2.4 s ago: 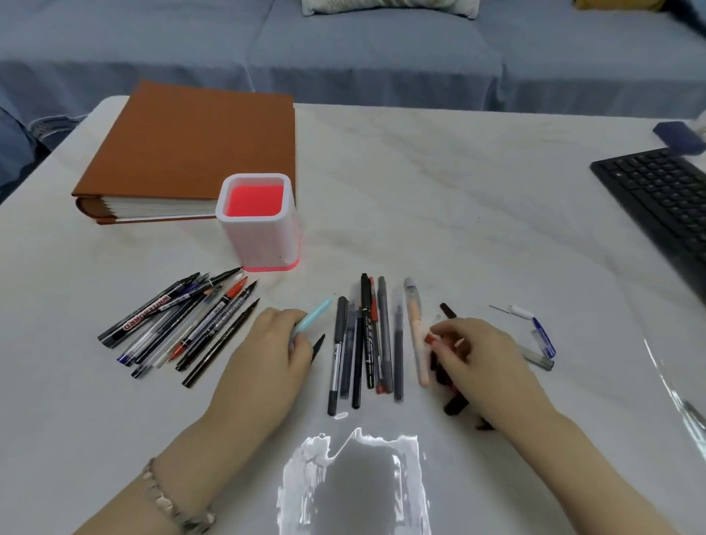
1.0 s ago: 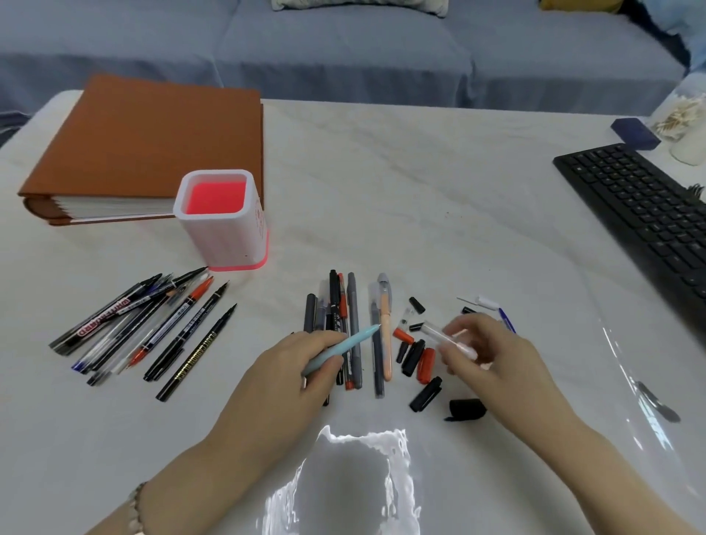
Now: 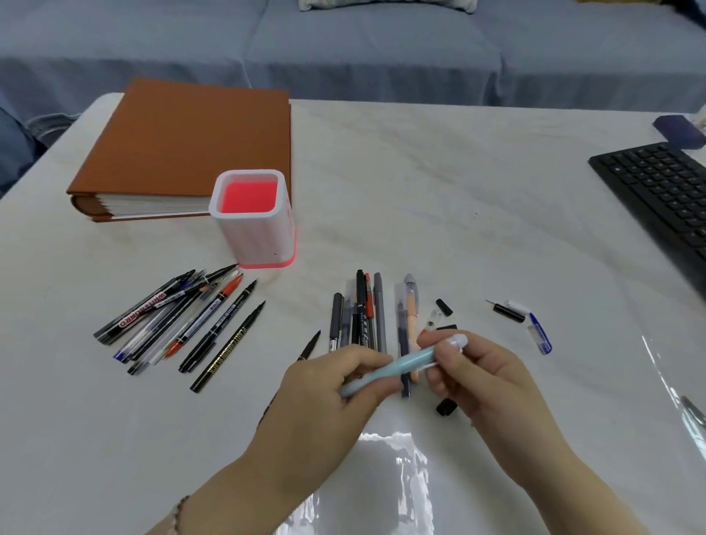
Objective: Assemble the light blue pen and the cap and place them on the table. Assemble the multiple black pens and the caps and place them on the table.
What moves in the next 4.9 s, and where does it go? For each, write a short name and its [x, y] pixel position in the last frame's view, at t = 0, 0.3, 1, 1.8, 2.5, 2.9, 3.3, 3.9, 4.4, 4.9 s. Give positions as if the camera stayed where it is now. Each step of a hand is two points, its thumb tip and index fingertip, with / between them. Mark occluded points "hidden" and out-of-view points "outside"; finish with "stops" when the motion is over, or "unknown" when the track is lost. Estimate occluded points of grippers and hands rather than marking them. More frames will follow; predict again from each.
light blue pen: [395, 370] [397, 362] [395, 338] stops
clear cap with white end: [443, 350] [437, 338] [392, 304] stops
black pen with gold lettering: [228, 346] [228, 346] [245, 348] [353, 345] [381, 346] [391, 362] [409, 369] [401, 363] [414, 373] [381, 323]
slim black pen cap: [509, 312] [509, 312] [509, 312] [514, 313] [472, 344] [482, 345] [472, 355] [455, 350] [446, 326] [379, 285]
left hand: [407, 378]/[405, 365] [393, 369]/[396, 390] [236, 361]/[240, 351] [346, 342]/[362, 329] [376, 358]/[401, 356] [383, 385]/[403, 357] [386, 386]/[405, 364] [391, 361]/[415, 364] [350, 360]/[355, 365] [289, 362]/[284, 371]
right hand: [424, 346]/[411, 343] [417, 339]/[408, 344] [388, 312]/[395, 288] [504, 310]/[500, 303] [457, 348]/[456, 346] [475, 354]/[454, 345] [466, 359]/[444, 354] [444, 347]/[422, 342] [429, 321]/[416, 336] [396, 289]/[403, 263]

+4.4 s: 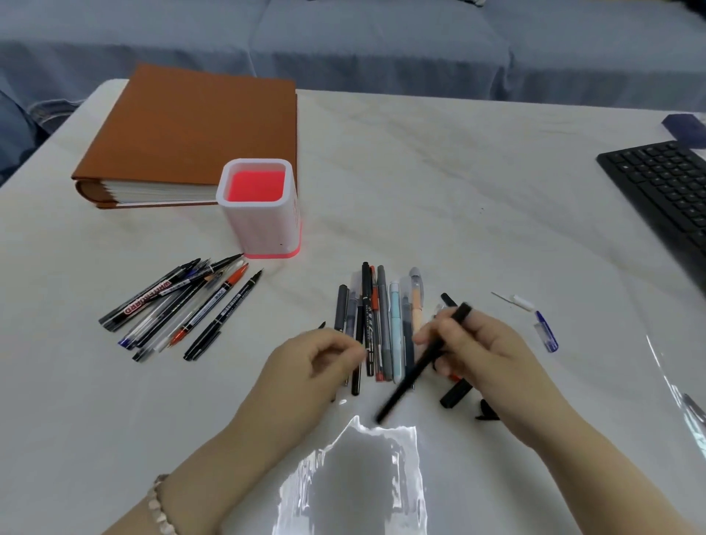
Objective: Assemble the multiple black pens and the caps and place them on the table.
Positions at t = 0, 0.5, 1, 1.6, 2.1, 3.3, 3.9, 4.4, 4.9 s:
black pen with gold lettering: [421, 365] [389, 314] stops
slim black pen cap: [455, 319] [387, 277] stops
black twin-tip marker: [322, 327] [292, 356] [348, 334] [381, 352] [398, 365] [306, 318] [308, 320] [331, 331] [342, 346]
black marker cap with clip: [456, 394] [456, 394] [458, 390] [472, 329] [444, 355] [263, 279] [255, 301] [271, 307] [290, 324]
small black cap: [448, 300] [448, 300] [448, 300] [448, 300] [448, 300] [446, 297] [417, 348] [396, 358] [401, 370]
left hand: [357, 351]/[362, 356] [295, 352]/[290, 361] [340, 345]/[353, 341] [369, 365]/[387, 356] [385, 374]/[401, 367] [305, 301]/[309, 295] [307, 305]/[307, 304] [328, 319]/[331, 319] [357, 344]/[352, 341]
right hand: [437, 314]/[423, 328] [402, 282]/[410, 256] [447, 390]/[442, 381] [452, 334]/[448, 332] [422, 368]/[411, 347] [445, 291]/[441, 282] [416, 353]/[419, 349] [383, 366]/[381, 343] [385, 372]/[386, 383]

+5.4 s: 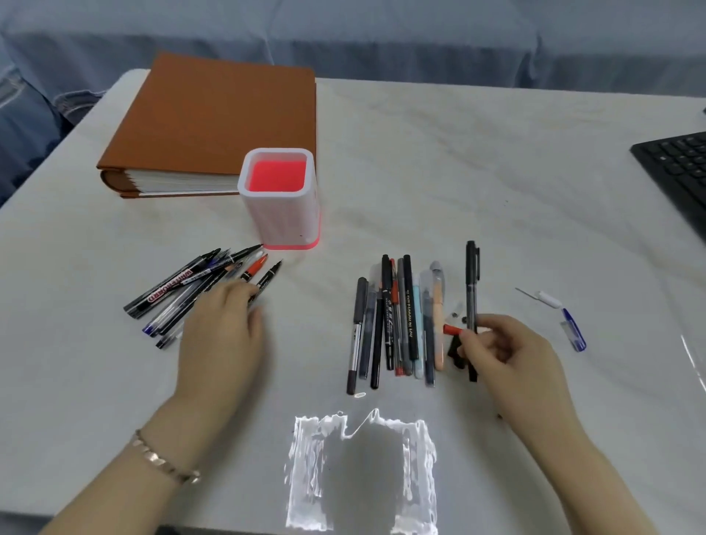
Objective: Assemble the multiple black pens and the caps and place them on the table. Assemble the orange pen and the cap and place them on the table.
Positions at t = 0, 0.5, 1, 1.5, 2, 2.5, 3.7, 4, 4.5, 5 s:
black twin-tip marker: [472, 312] [427, 313] stops
black marker cap with clip: [472, 263] [426, 272] stops
small black cap: [473, 372] [427, 359] stops
black twin-tip marker: [258, 290] [298, 304] [361, 337] [406, 359] [418, 362] [402, 358] [404, 308] stops
small black cap: [475, 319] [474, 319] [473, 310] [481, 310] [471, 332] [449, 354] [399, 264] stops
orange twin-tip marker: [245, 276] [245, 276] [245, 276] [245, 276] [245, 276] [245, 276] [254, 298] [304, 303] [371, 334] [389, 351]
large orange cap: [488, 355] [488, 355] [488, 355] [488, 355] hidden hidden hidden [482, 351] [488, 325] [465, 349]
left hand: [248, 315]/[252, 298] [288, 313]/[294, 295] [361, 340]/[370, 341] [413, 370]/[423, 348] [420, 369]/[440, 372] [395, 367]/[413, 352] [251, 296]/[243, 297] [311, 298]/[309, 303] [371, 339]/[389, 331] [385, 359]/[398, 344]
right hand: [456, 327]/[455, 327] [477, 321]/[465, 313] [469, 308]/[465, 304] [477, 317]/[463, 307] [458, 350]/[444, 330] [432, 362]/[433, 362] [460, 322]/[453, 308] [465, 352]/[474, 335] [468, 332]/[460, 311] [446, 356]/[436, 336]

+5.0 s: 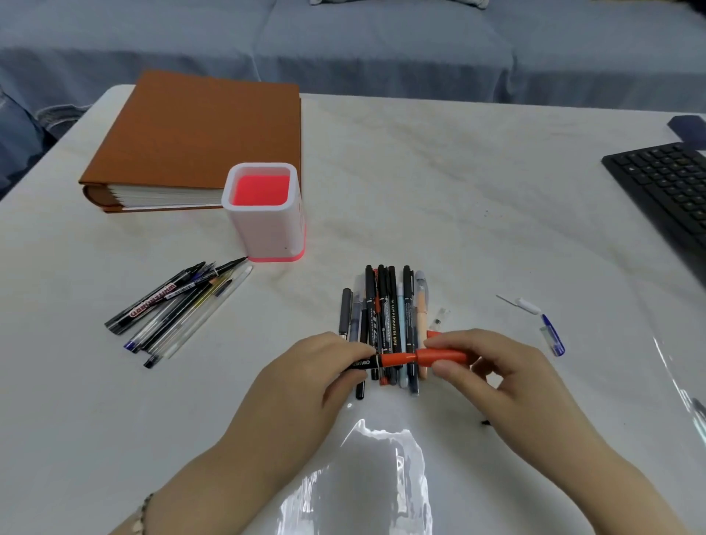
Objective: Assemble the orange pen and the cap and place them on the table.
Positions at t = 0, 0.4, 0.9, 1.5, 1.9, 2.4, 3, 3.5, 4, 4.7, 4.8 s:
orange twin-tip marker: [366, 362] [383, 376] [358, 334] [303, 331] [322, 337] [334, 350] [357, 360] [357, 365] [365, 376] [376, 379] [367, 383]
large orange cap: [443, 357] [424, 378] [388, 319] [248, 309] [263, 319] [276, 331] [291, 343] [298, 360] [304, 377] [316, 369] [318, 368]
small orange cap: [434, 333] [434, 333] [434, 335] [446, 332] [424, 364] [413, 373] [420, 368] [420, 366] [426, 373] hidden hidden
left hand: [367, 369]/[381, 354] [377, 379]/[391, 368] [359, 335]/[389, 336] [288, 313]/[293, 318] [308, 321]/[303, 323] [323, 334]/[321, 335] [352, 341]/[338, 354] [370, 356]/[348, 361] [353, 378]/[368, 374] [367, 379]/[364, 400] [361, 383]/[357, 397]
right hand: [426, 365]/[416, 345] [411, 381]/[391, 369] [434, 341]/[418, 327] [442, 324]/[435, 313] [407, 369]/[402, 358] [392, 380]/[394, 368] [417, 359]/[407, 371] [404, 371]/[401, 387] [410, 379]/[399, 377] [426, 385]/[425, 406] [390, 385]/[391, 395]

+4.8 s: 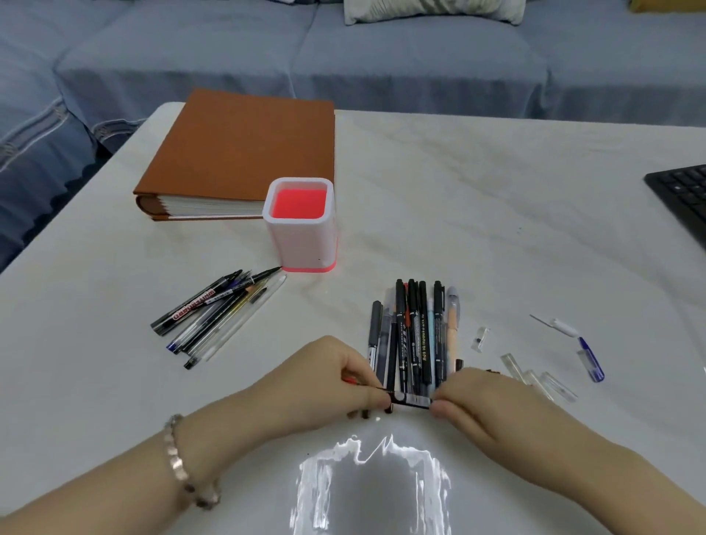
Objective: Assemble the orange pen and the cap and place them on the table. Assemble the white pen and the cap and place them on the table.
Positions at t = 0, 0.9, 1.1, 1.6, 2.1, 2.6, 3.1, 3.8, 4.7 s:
orange twin-tip marker: [399, 397] [386, 328] [389, 335] stops
large orange cap: [351, 379] [382, 294] stops
white pen: [246, 318] [266, 318] [300, 313] [398, 335] [419, 344] [425, 359] [433, 374] [424, 366] [412, 342]
white pen cap: [564, 328] [564, 328] [564, 328] [551, 331] [503, 340] [507, 348] [486, 370] [449, 308] [411, 293]
translucent pen with black tip: [225, 328] [225, 328] [225, 328] [225, 328] [225, 328] [225, 328] [225, 328] [225, 328] [360, 346]
left hand: [394, 398]/[391, 411] [256, 330]/[251, 328] [290, 321]/[292, 322] [380, 339]/[382, 348] [402, 357]/[411, 368] [406, 374]/[408, 374] [400, 379]/[404, 377] [266, 341]/[265, 339] [357, 345]/[367, 353]
right hand: [425, 401]/[422, 411] [382, 341]/[374, 328] [443, 352]/[428, 339] [550, 326]/[543, 323] [493, 332]/[488, 334] [501, 349]/[485, 343] [471, 375]/[459, 358] [435, 316]/[424, 298] [493, 348]/[494, 327]

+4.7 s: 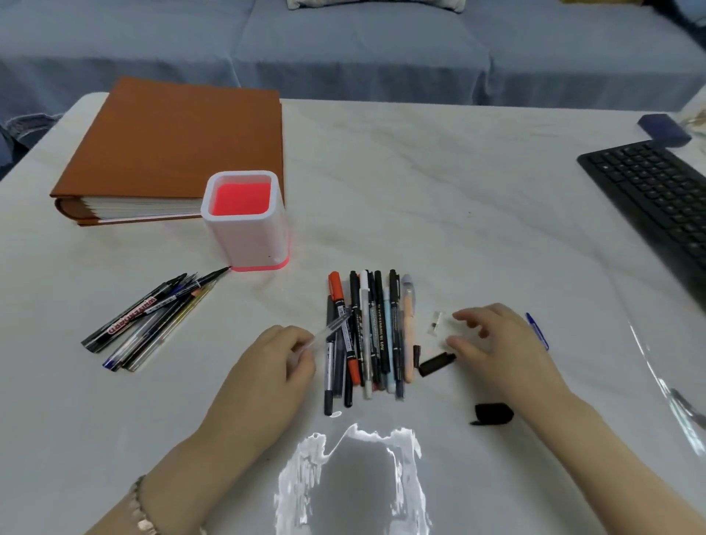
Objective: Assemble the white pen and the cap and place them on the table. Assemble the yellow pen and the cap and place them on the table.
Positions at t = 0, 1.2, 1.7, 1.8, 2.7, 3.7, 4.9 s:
translucent pen with black tip: [312, 343] [353, 370] [367, 381] [372, 383] [339, 351] [379, 337] [379, 337]
clear pen cap: [437, 322] [436, 352] [432, 360] [429, 369] [385, 333] [379, 292] [379, 292]
yellow pen: [173, 327] [173, 327] [173, 327] [173, 327] [173, 327] [303, 334] [366, 360]
clear cap with silver band: [499, 373] [499, 373] [499, 373] [499, 373] [499, 373] [496, 354] [455, 325]
left hand: [310, 342]/[321, 349] [354, 383]/[374, 372] [369, 394]/[382, 376] [371, 394]/[382, 378] [312, 343]/[323, 345] [292, 340]/[302, 338] [346, 371]/[360, 369]
right hand: [447, 331]/[447, 311] [420, 352]/[420, 344] [421, 368]/[417, 360] [422, 375]/[408, 365] [361, 333]/[352, 340] [471, 346]/[467, 352] [451, 312]/[430, 322]

